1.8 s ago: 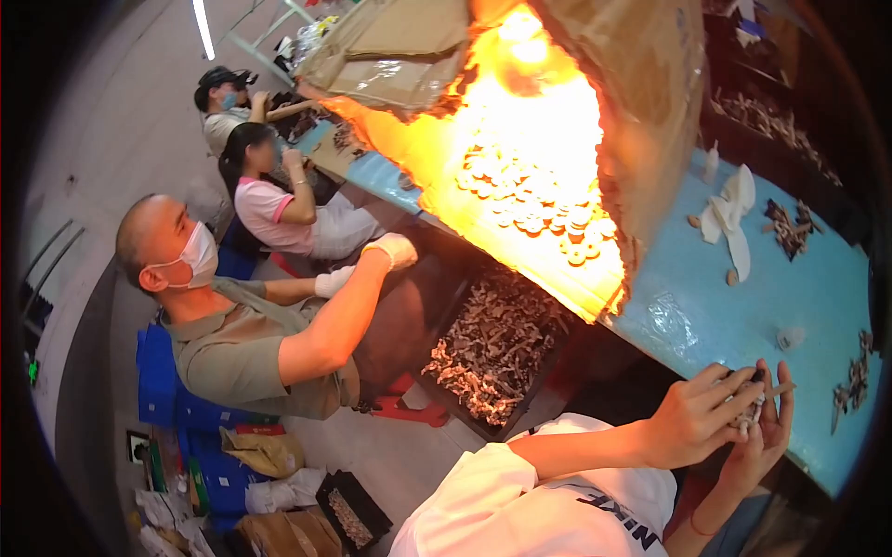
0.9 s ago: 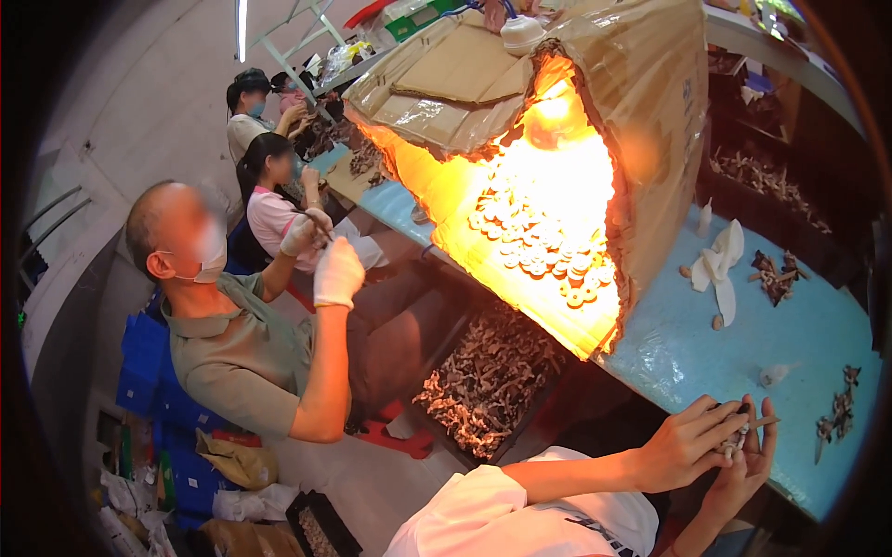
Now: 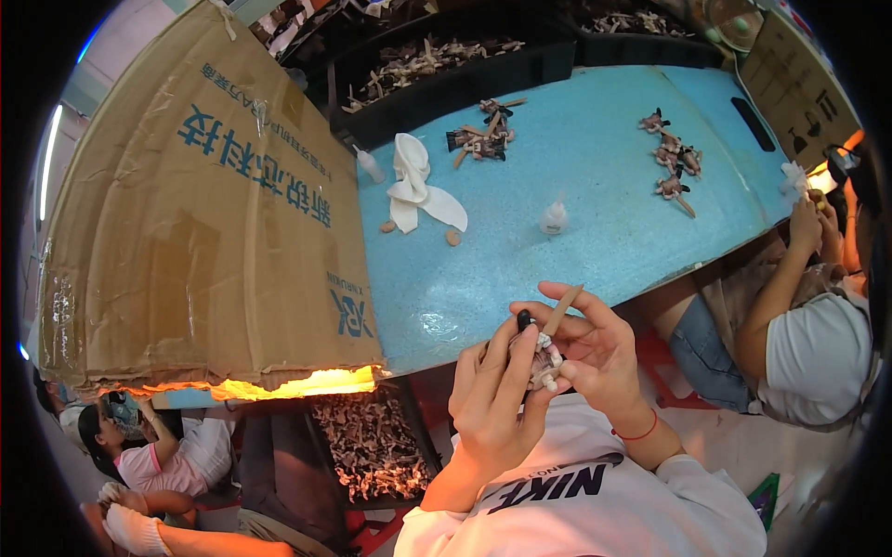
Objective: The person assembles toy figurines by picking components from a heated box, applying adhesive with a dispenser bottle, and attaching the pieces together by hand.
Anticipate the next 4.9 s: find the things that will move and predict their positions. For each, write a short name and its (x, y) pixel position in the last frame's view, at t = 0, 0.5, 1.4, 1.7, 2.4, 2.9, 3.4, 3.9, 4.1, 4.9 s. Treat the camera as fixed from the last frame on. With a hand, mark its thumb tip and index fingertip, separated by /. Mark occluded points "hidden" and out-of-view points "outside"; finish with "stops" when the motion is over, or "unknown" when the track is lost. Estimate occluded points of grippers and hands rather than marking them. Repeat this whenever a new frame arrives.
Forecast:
toy figurine with tan sword: (542, 356) (544, 343) (547, 326) (551, 322) (555, 291) (544, 288) (562, 288) (561, 303) (563, 309) (578, 362)
left hand: (549, 371)/(525, 329) (554, 360)/(528, 313) (543, 358)/(546, 304) (549, 352)/(552, 298) (549, 309)/(556, 269) (540, 310)/(546, 269) (549, 311)/(559, 269) (560, 323)/(564, 285) (563, 330)/(563, 290) (572, 389)/(577, 341)
right hand: (552, 372)/(544, 285) (559, 349)/(537, 276) (558, 344)/(554, 257) (560, 333)/(554, 256) (563, 301)/(558, 234) (557, 304)/(551, 232) unknown

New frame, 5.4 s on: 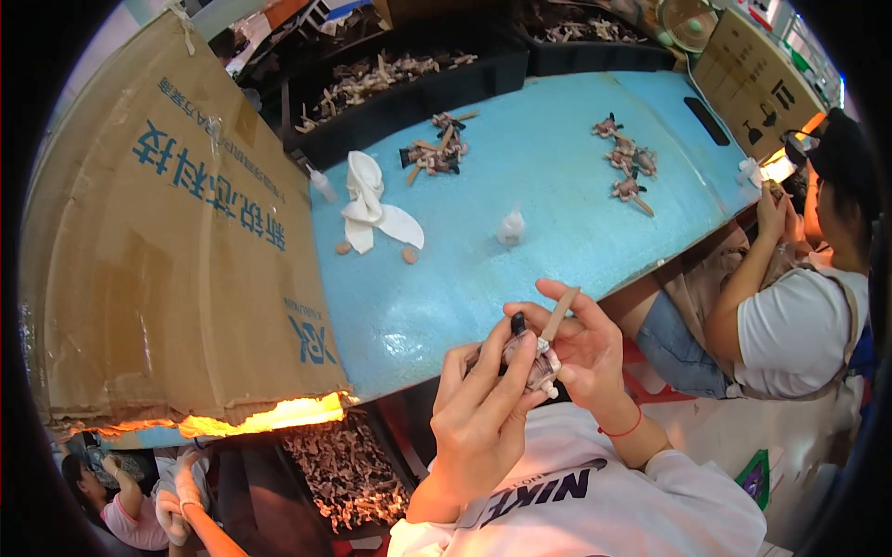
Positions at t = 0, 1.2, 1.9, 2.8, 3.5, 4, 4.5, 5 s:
toy figurine with tan sword: (537, 361) (497, 342) (507, 339) (507, 330) (480, 336) (472, 342) (474, 333) (476, 335)
left hand: (533, 391)/(529, 338) (502, 372)/(491, 319) (508, 372)/(494, 318) (522, 368)/(492, 316) (492, 363)/(467, 313) (414, 352)/(465, 330) (419, 337)/(468, 313) (414, 335)/(468, 316)
right hand: (550, 374)/(539, 283) (518, 351)/(501, 270) (521, 356)/(507, 270) (522, 340)/(522, 258) (496, 355)/(485, 265) (498, 369)/(488, 313) (491, 357)/(499, 318) (492, 365)/(502, 322)

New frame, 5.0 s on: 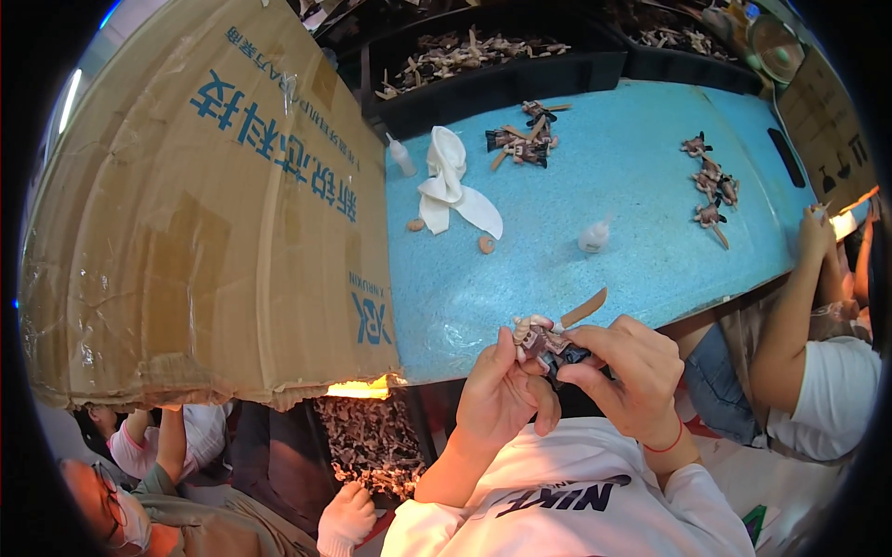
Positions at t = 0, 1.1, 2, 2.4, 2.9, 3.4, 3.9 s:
toy figurine with tan sword: (549, 345) (542, 297) (475, 29) hidden hidden hidden hidden
small round tan toy part: (485, 244) (485, 244) (485, 244) (485, 244) (484, 247) (489, 272) (506, 289)
left hand: (484, 331)/(543, 322) (546, 319)/(533, 271) (467, 22)/(487, 29) (461, 176)/(472, 180) (482, 250)/(475, 239) (491, 279)/(493, 271) (509, 293)/(513, 282)
right hand: (561, 380)/(581, 339) (583, 355)/(582, 323) (634, 363)/(634, 344) (640, 312)/(634, 303) (613, 269)/(611, 241) (620, 273)/(618, 246) (617, 284)/(615, 255)

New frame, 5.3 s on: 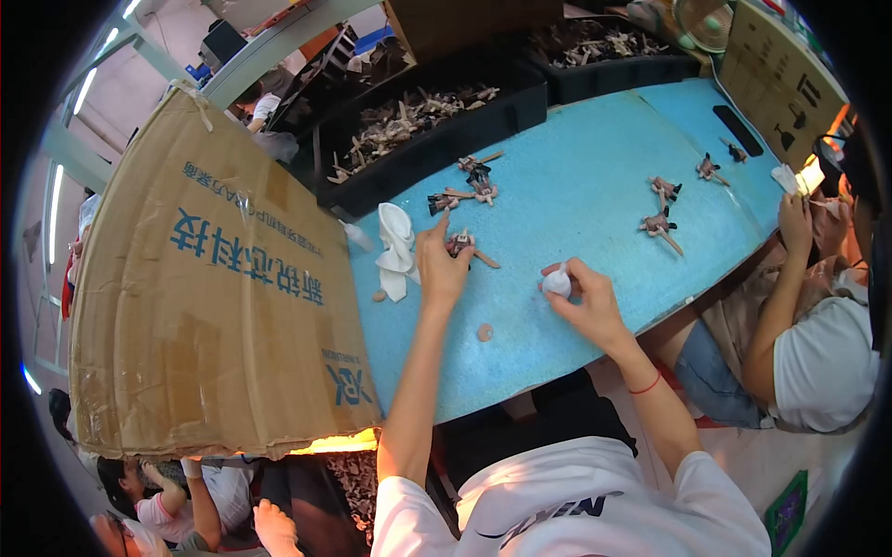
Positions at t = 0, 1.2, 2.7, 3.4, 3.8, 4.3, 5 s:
toy figurine with tan sword: (461, 246) (486, 346) (484, 374) (487, 382) stops
translucent glue bottle with long nozzle: (557, 283) (642, 354) (581, 418) (591, 414) (592, 419) (598, 416) (584, 431)
left hand: (468, 248)/(452, 232) (506, 350)/(483, 346) (503, 371)/(478, 371) (509, 382)/(482, 379) stops
right hand: (548, 297)/(552, 279) (646, 367)/(654, 337) (573, 437)/(601, 402) (585, 425)/(601, 398) (582, 441)/(610, 405) (587, 428)/(603, 398) (572, 446)/(587, 417)

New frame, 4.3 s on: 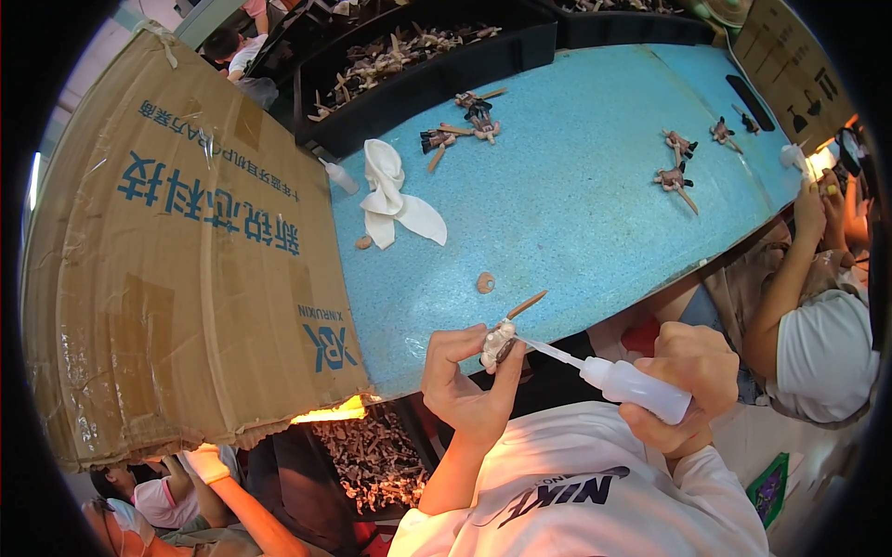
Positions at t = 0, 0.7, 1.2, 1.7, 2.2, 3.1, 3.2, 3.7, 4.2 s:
toy figurine with tan sword: (498, 345) (499, 347) (497, 349) (497, 348) (466, 341) (422, 353) (422, 352) (442, 355) (468, 354)
small round tan toy part: (485, 283) (485, 283) (485, 283) (485, 283) (485, 283) (485, 283) (485, 283) (490, 315) (496, 363)
translucent glue bottle with long nozzle: (634, 389) (618, 406) (625, 399) (622, 399) (673, 273) (573, 171) stops
left hand: (517, 346)/(489, 343) (518, 349)/(488, 345) (518, 352)/(487, 348) (517, 352)/(489, 349) (483, 351)/(456, 340) (426, 361)/(422, 348) (421, 360)/(419, 348) (450, 369)/(428, 350) (468, 364)/(449, 353)
right hand: (614, 401)/(638, 367) (598, 422)/(620, 389) (605, 416)/(628, 381) (608, 424)/(633, 385) (676, 290)/(658, 267) (586, 203)/(587, 177) (559, 239)/(551, 220) (493, 291)/(498, 275) (510, 360)/(489, 342)

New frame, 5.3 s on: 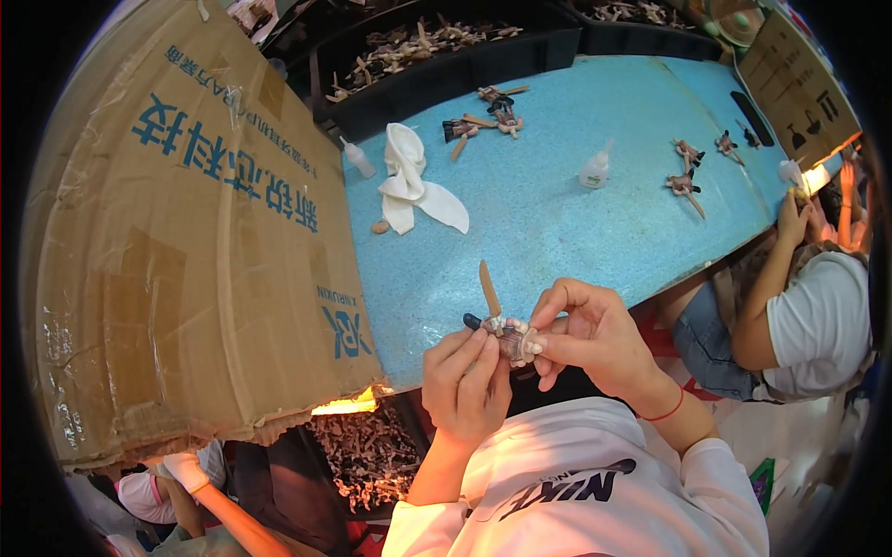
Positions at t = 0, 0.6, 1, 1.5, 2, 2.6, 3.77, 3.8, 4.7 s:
toy figurine with tan sword: (507, 340) (527, 335) (541, 348) (545, 344) (533, 325) (546, 335) (570, 346) (569, 347) (561, 349)
small round tan toy part: (530, 344) (546, 341) (560, 360) (564, 356) (533, 347) (525, 337) (575, 367) stops
left hand: (493, 346)/(496, 341) (521, 365)/(521, 321) (537, 374)/(538, 326) (548, 365)/(540, 327) (519, 347)/(518, 303) (490, 341)/(536, 320) (589, 375)/(555, 314) (590, 375)/(554, 314) (568, 363)/(551, 316)
right hand: (536, 340)/(540, 328) (554, 343)/(548, 325) (564, 359)/(537, 285) (564, 360)/(544, 269) (565, 345)/(542, 289) (560, 361)/(572, 314) (592, 367)/(600, 269) (590, 368)/(594, 271) (583, 371)/(564, 331)

